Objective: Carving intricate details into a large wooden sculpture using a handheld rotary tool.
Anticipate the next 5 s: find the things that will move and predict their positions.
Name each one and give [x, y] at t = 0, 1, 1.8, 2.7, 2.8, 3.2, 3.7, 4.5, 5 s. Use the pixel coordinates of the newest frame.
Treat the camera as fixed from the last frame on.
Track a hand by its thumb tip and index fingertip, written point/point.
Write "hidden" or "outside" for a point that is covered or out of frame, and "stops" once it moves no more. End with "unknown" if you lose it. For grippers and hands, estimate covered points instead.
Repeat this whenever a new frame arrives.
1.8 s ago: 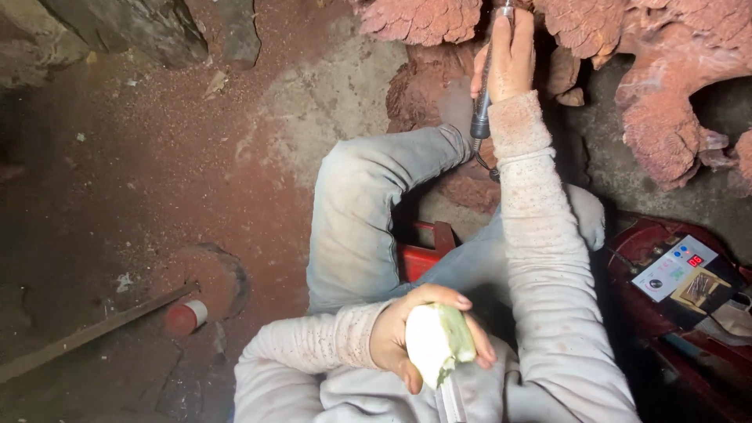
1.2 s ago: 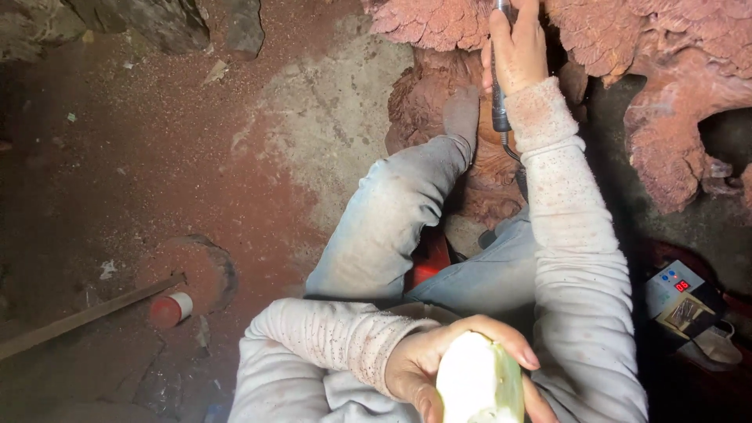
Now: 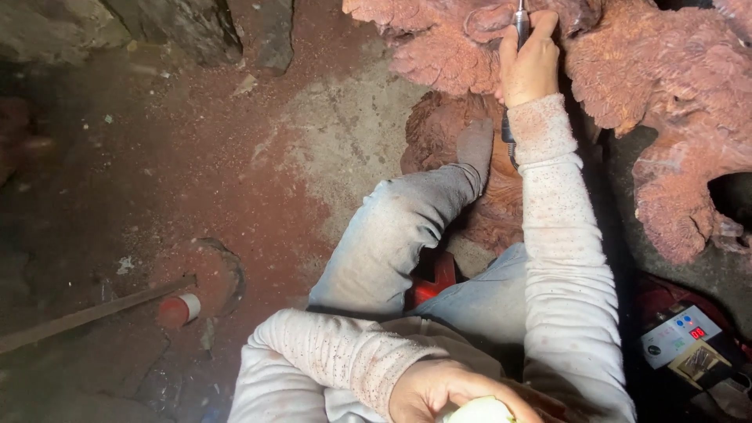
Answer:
handheld rotary carving tool: [515, 71] [515, 86] [510, 85] [511, 80] [512, 74] [510, 74] [516, 80] [508, 75] [506, 71]
piece of green fruit with white flesh: [483, 412] [335, 225] [304, 210] [292, 236] [290, 238] [294, 236] stops
left hand: outside/[525, 396] [335, 246]/[331, 198] [290, 226]/[302, 195] [278, 240]/[289, 229] [277, 242]/[295, 231] [279, 237]/[297, 227] [279, 236]/[300, 227] [279, 235]/[306, 226] [278, 230]/[306, 223]

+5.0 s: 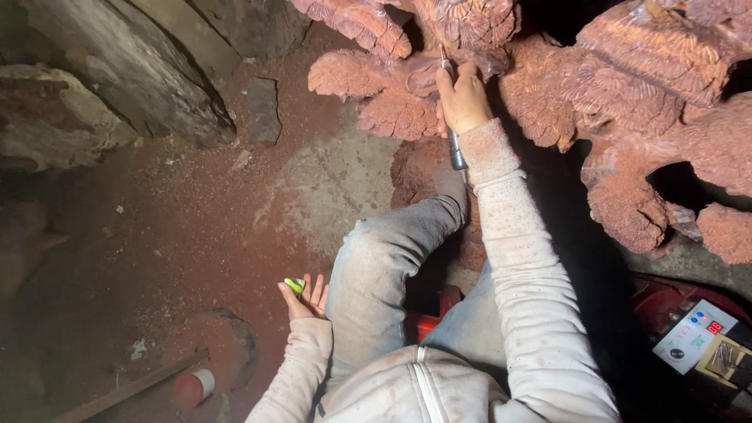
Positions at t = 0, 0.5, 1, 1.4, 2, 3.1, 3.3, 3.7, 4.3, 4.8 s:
handheld rotary carving tool: [450, 112] [453, 118] [453, 119] [464, 122] [460, 121] stops
right hand: [440, 72]/[449, 80] [444, 77]/[450, 85] [443, 78]/[451, 87] [451, 83]/[454, 86] [457, 80]/[452, 88] [453, 84]/[454, 85] [455, 82]/[453, 83] [457, 83]/[453, 82] [451, 95]/[460, 85] [453, 98]/[462, 86]

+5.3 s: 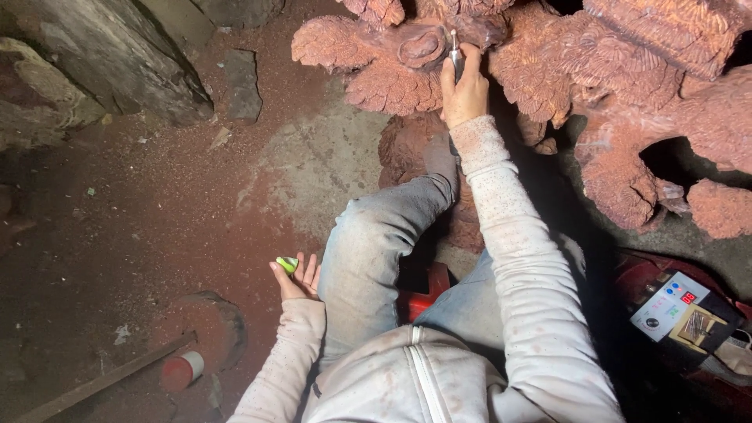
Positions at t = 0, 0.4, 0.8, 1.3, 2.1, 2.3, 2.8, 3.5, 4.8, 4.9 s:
handheld rotary carving tool: [455, 94] [462, 93] [466, 93] [452, 111] [475, 90] [478, 86] [481, 78] [469, 84] [498, 100] [493, 106]
right hand: [450, 61]/[458, 49] [455, 61]/[462, 46] [460, 61]/[467, 49] [451, 76]/[454, 61] [479, 50]/[495, 41] [484, 46]/[505, 23] [488, 34]/[506, 6] [482, 31]/[477, 9] [531, 45]/[513, 24] [516, 55]/[501, 34]

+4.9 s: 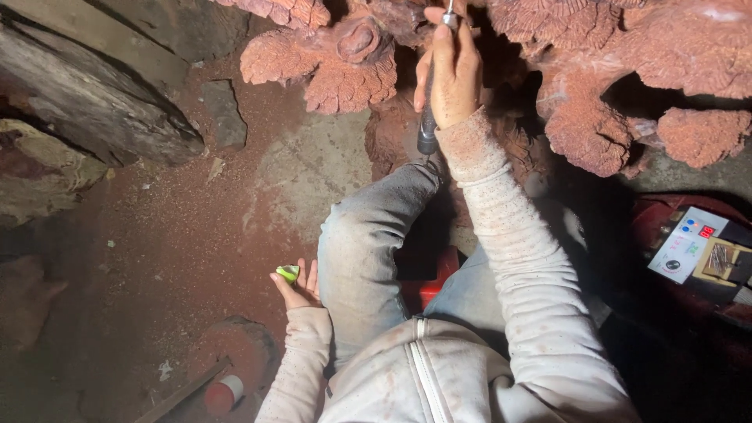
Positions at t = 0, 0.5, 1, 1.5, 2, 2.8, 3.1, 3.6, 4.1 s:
handheld rotary carving tool: [436, 85] [439, 139] [509, 128] [509, 119] stops
piece of green fruit with white flesh: [288, 273] [289, 267] [298, 262] [301, 262] [303, 261] [306, 258] [300, 258] [300, 259] [293, 266]
left hand: [270, 278]/[301, 261] [272, 274]/[305, 256] [283, 270]/[306, 249] [284, 270]/[317, 248] [286, 271]/[317, 248] [288, 268]/[318, 246] [292, 266]/[301, 247] [292, 265]/[301, 246] [307, 265]/[281, 251]
right hand: [443, 30]/[425, 12] [448, 89]/[428, 89] [518, 71]/[515, 66] [531, 60]/[522, 68] [532, 61]/[519, 64] [534, 60]/[520, 63] [534, 59]/[518, 67] [526, 56]/[519, 61] [531, 60]/[513, 71]

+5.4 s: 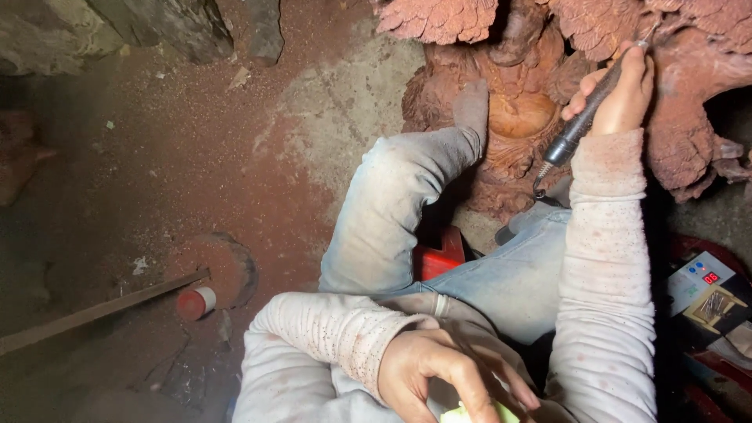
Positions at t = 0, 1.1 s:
handheld rotary carving tool: [591, 106] [482, 66]
piece of green fruit with white flesh: [476, 415] [341, 165]
left hand: outside/[485, 418] [351, 172]/[339, 155]
right hand: [642, 53]/[621, 44] [494, 9]/[485, 18]

